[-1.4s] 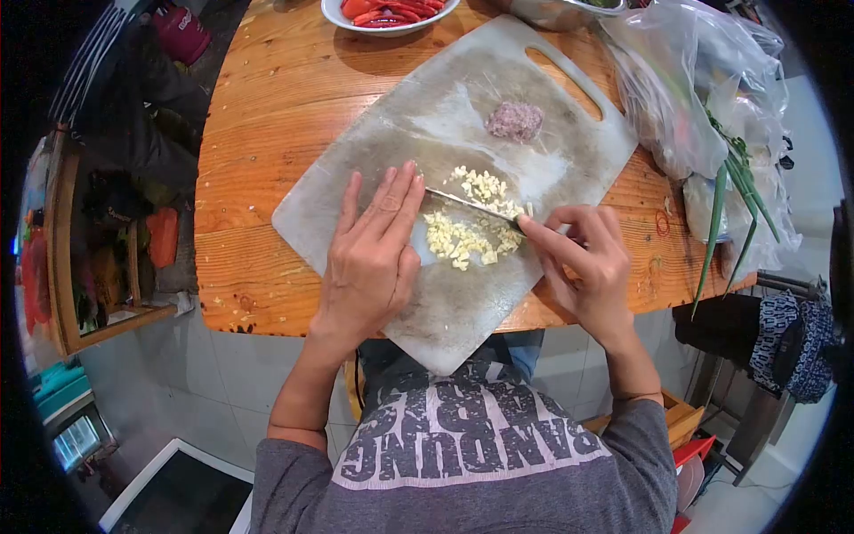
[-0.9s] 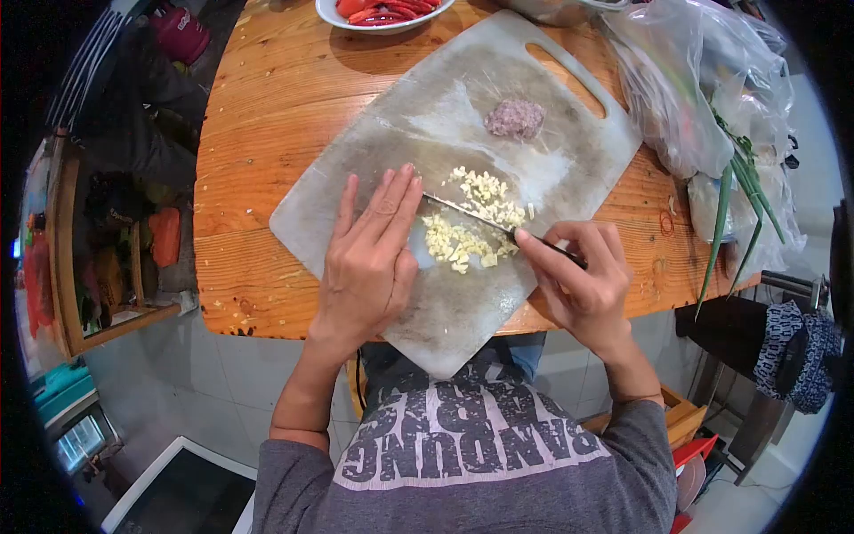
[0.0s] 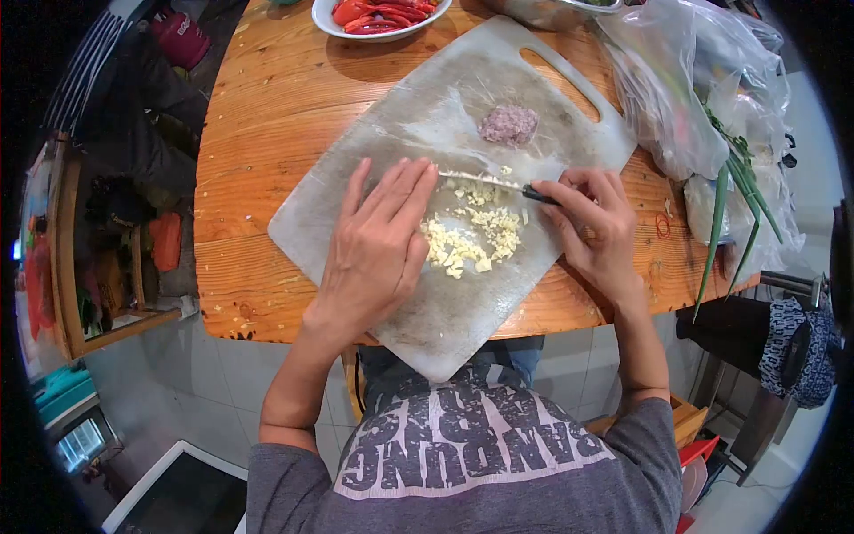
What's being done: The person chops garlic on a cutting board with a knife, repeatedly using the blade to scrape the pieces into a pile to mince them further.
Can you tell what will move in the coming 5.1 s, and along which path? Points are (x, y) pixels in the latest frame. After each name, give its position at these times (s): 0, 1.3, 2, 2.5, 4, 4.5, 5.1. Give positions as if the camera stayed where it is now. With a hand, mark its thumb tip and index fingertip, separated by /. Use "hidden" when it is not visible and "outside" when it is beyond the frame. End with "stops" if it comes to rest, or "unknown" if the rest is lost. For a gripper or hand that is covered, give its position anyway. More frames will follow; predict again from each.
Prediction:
black-handled kitchen knife: (507, 186) (495, 223) (573, 200) (564, 218) (539, 233) (486, 284) (476, 329)
left hand: (402, 227)/(433, 164) (395, 253)/(425, 191) (374, 251)/(392, 181) (367, 245)/(382, 180) (378, 241)/(384, 176) (349, 241)/(353, 172) (328, 240)/(324, 172)
right hand: (552, 213)/(539, 186) (538, 230)/(539, 206) (597, 224)/(617, 212) (589, 245)/(610, 238) (566, 272)/(575, 248) (526, 311)/(529, 285) (519, 348)/(517, 327)

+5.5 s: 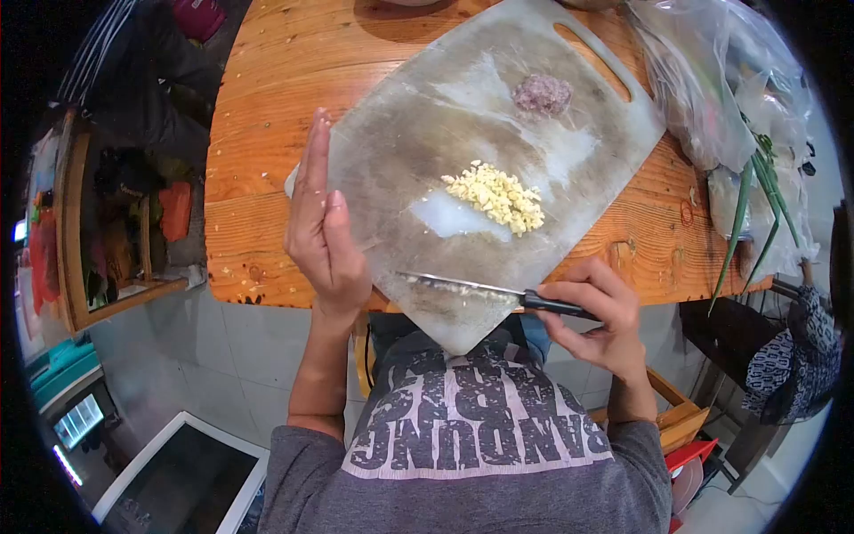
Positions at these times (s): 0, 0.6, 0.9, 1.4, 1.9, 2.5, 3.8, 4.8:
black-handled kitchen knife: (502, 291) (514, 235) (562, 176) (533, 152) (540, 138) (534, 208) (527, 211) (510, 236)
left hand: (335, 198)/(322, 121) (341, 198)/(335, 121) (354, 194)/(349, 121) (356, 190)/(354, 121) (360, 192)/(365, 120) (398, 217)/(429, 151) (407, 223)/(444, 161) (399, 222)/(433, 161)
right hand: (548, 306)/(548, 282) (552, 273)/(557, 244) (602, 222)/(601, 184) (592, 157)/(567, 132) (599, 159)/(580, 128) (585, 246)/(577, 207) (577, 253)/(568, 211) (550, 294)/(534, 248)

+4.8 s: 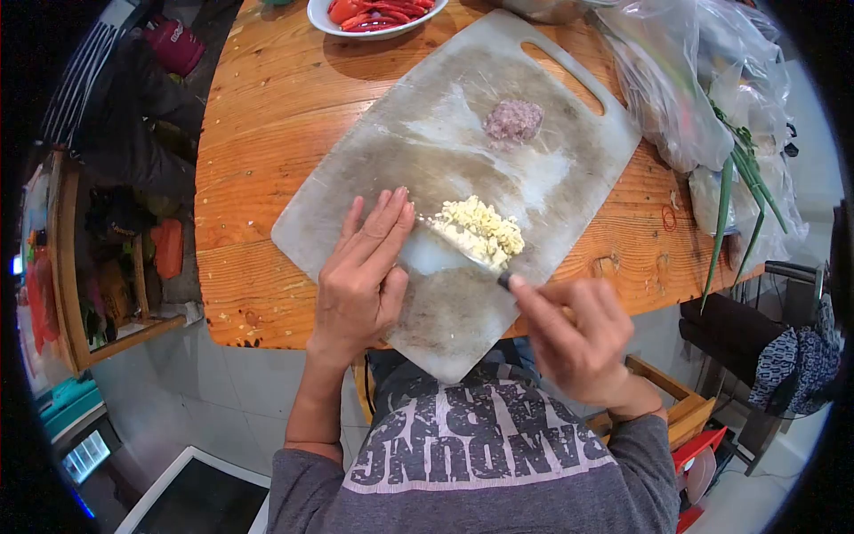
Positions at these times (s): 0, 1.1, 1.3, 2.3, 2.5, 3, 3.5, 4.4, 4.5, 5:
black-handled kitchen knife: (490, 270) (492, 267) (492, 269) (502, 268) (506, 261) (503, 240) (508, 246) (513, 234) (513, 235) (514, 218)
left hand: (383, 263)/(410, 203) (379, 261)/(410, 197) (381, 262)/(411, 202) (392, 270)/(428, 206) (392, 267)/(429, 203) (388, 261)/(420, 199) (388, 267)/(418, 205) (391, 263)/(425, 203) stops
right hand: (533, 320)/(512, 280) (534, 299)/(516, 270) (532, 306)/(517, 274) (541, 307)/(530, 282) (546, 294)/(535, 270) (547, 274)/(537, 248) (551, 278)/(537, 247) (556, 271)/(544, 232) (559, 270)/(547, 232) (555, 244)/(538, 214)

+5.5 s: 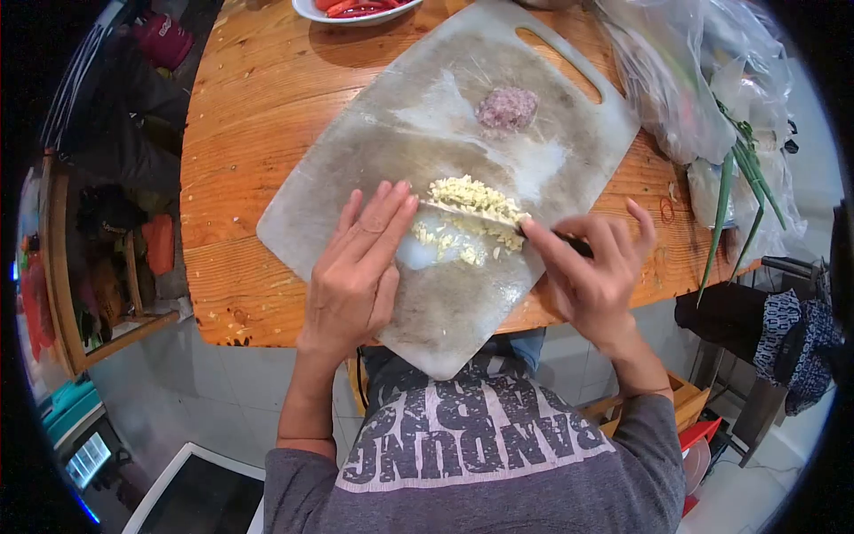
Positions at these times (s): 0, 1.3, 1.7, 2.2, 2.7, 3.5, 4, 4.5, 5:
black-handled kitchen knife: (502, 223) (494, 243) (506, 218) (499, 234) (507, 203) (540, 225) (517, 223) (511, 293) (518, 239)
left hand: (376, 259)/(411, 194) (374, 259)/(411, 194) (379, 264)/(412, 198) (378, 258)/(413, 195) (373, 258)/(405, 194) (358, 249)/(374, 169) (354, 246)/(372, 169) unknown
right hand: (547, 254)/(531, 222) (532, 267)/(520, 236) (557, 246)/(537, 213) (544, 271)/(529, 236) (554, 227)/(536, 196) (590, 237)/(572, 210) (571, 232)/(551, 210) (563, 288)/(536, 273) (568, 251)/(550, 226)

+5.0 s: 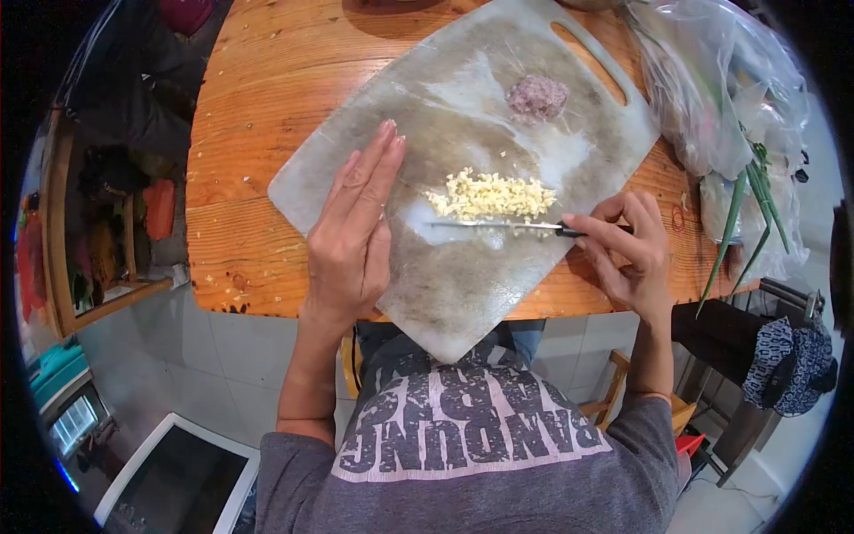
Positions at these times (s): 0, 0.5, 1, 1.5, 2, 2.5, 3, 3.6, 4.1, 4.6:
black-handled kitchen knife: (536, 227) (571, 172) (554, 190) (569, 206) (536, 208) (528, 201) (533, 195) (527, 199) (529, 191) (529, 200)
left hand: (369, 216)/(397, 136) (373, 209)/(405, 142) (389, 223)/(422, 152) (378, 218)/(407, 140) (513, 300)/(541, 233) unknown
right hand: (584, 244)/(570, 216) (609, 208)/(603, 174) (605, 207)/(591, 181) (598, 242)/(599, 211) (573, 235)/(575, 208) (579, 232)/(567, 205) (582, 233)/(572, 200) (571, 240)/(568, 206) stops

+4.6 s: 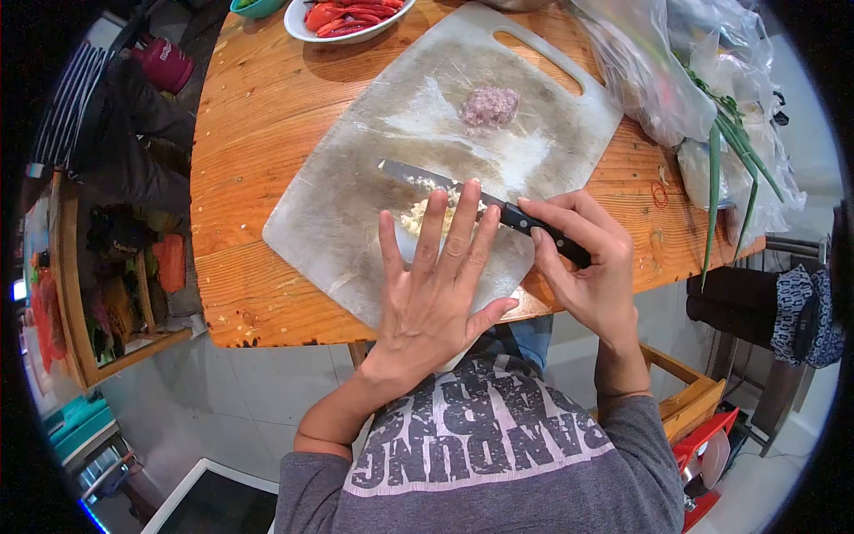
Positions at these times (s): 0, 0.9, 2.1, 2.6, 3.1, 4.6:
black-handled kitchen knife: (488, 206) (552, 247) (559, 229) (503, 228) (498, 229) (508, 225)
left hand: (511, 301)/(492, 206) (498, 303)/(459, 203) (483, 283)/(454, 207) (520, 318)/(510, 236) (520, 316)/(507, 228) (510, 306)/(489, 217)
right hand: (539, 236)/(528, 202) (594, 272)/(590, 239) (605, 260)/(599, 238) (554, 254)/(568, 244) (555, 269)/(561, 261) (546, 245)/(545, 215)

